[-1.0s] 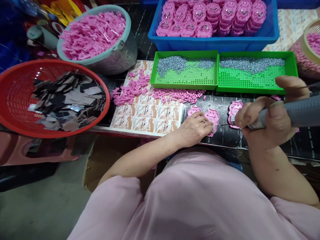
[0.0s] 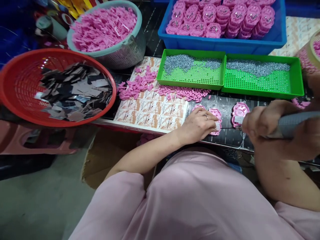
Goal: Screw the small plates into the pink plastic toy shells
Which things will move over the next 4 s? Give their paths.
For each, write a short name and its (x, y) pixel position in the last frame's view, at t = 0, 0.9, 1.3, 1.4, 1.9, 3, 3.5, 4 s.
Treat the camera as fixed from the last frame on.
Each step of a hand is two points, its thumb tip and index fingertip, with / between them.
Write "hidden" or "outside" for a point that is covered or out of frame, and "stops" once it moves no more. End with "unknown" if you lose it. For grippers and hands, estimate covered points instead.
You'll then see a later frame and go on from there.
grey electric screwdriver: (290, 125) (284, 124) (273, 121) (273, 122) (274, 126) (261, 121) hidden hidden
left hand: (217, 128)/(213, 129) (215, 128)/(214, 126) (218, 132)/(215, 131) (216, 132)/(215, 132) (220, 133)/(214, 132) (217, 135)/(217, 120) (218, 134)/(215, 122) (216, 136)/(220, 122)
right hand: (311, 119)/(314, 84) (265, 120)/(278, 97) (250, 115)/(249, 106) unknown

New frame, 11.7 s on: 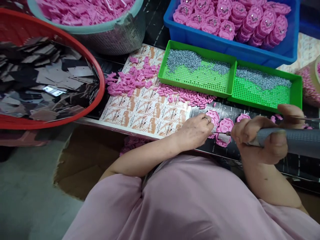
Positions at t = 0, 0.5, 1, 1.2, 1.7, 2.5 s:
grey electric screwdriver: (285, 140) (289, 138) outside outside (311, 55) (277, 138)
right hand: (272, 136)/(287, 111) (260, 137)/(270, 113) (299, 17)/(301, 7) (290, 20)/(287, 17) unknown

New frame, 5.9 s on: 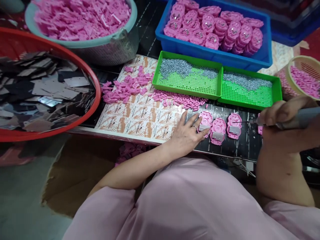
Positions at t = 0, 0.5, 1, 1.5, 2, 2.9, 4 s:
pink toy shell with plate: (205, 123) (205, 121) (180, 131) (177, 129) stops
pink toy shell with plate: (218, 131) (220, 124) (196, 131) (193, 128) stops
pink toy shell with plate: (234, 126) (238, 127) (214, 134) (208, 136) stops
left hand: (204, 137)/(209, 130) (227, 150)/(240, 133) (208, 154)/(216, 140) (205, 155)/(213, 140) (204, 149)/(212, 142) stops

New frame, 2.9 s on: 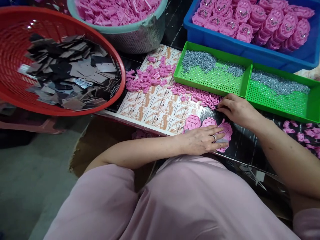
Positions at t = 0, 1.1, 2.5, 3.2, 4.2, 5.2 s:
left hand: (218, 151)/(227, 144) (218, 149)/(228, 144) (211, 151)/(219, 142) (211, 146)/(221, 140) (211, 149)/(219, 142) (211, 148)/(220, 142)
right hand: (220, 107)/(218, 107) (212, 111)/(214, 108) (188, 113)/(189, 105) (284, 150)/(290, 144) (266, 120)/(265, 118) (221, 97)/(218, 96)

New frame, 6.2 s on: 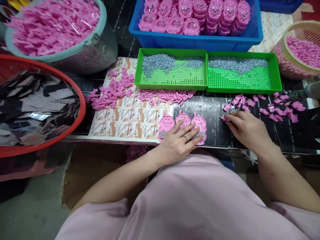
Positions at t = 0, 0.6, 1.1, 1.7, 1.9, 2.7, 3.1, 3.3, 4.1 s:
small pink plastic clip: (224, 119) (225, 125) (197, 118) stops
small pink plastic clip: (227, 107) (227, 107) (227, 107) (227, 107) (227, 109) (179, 117) stops
left hand: (196, 144)/(202, 137) (197, 144)/(202, 136) (197, 143)/(202, 136) (195, 142)/(202, 136) (197, 143)/(202, 137) (182, 142)/(186, 134) (180, 141)/(186, 135) (181, 141)/(187, 134) (172, 141)/(175, 134)
right hand: (227, 123)/(226, 117) (229, 128)/(225, 125) (201, 121)/(198, 119) (207, 119)/(204, 115) (227, 111)/(223, 107) (185, 119)/(183, 117) (183, 121)/(185, 123) (184, 120)/(185, 123) (252, 114)/(254, 111)

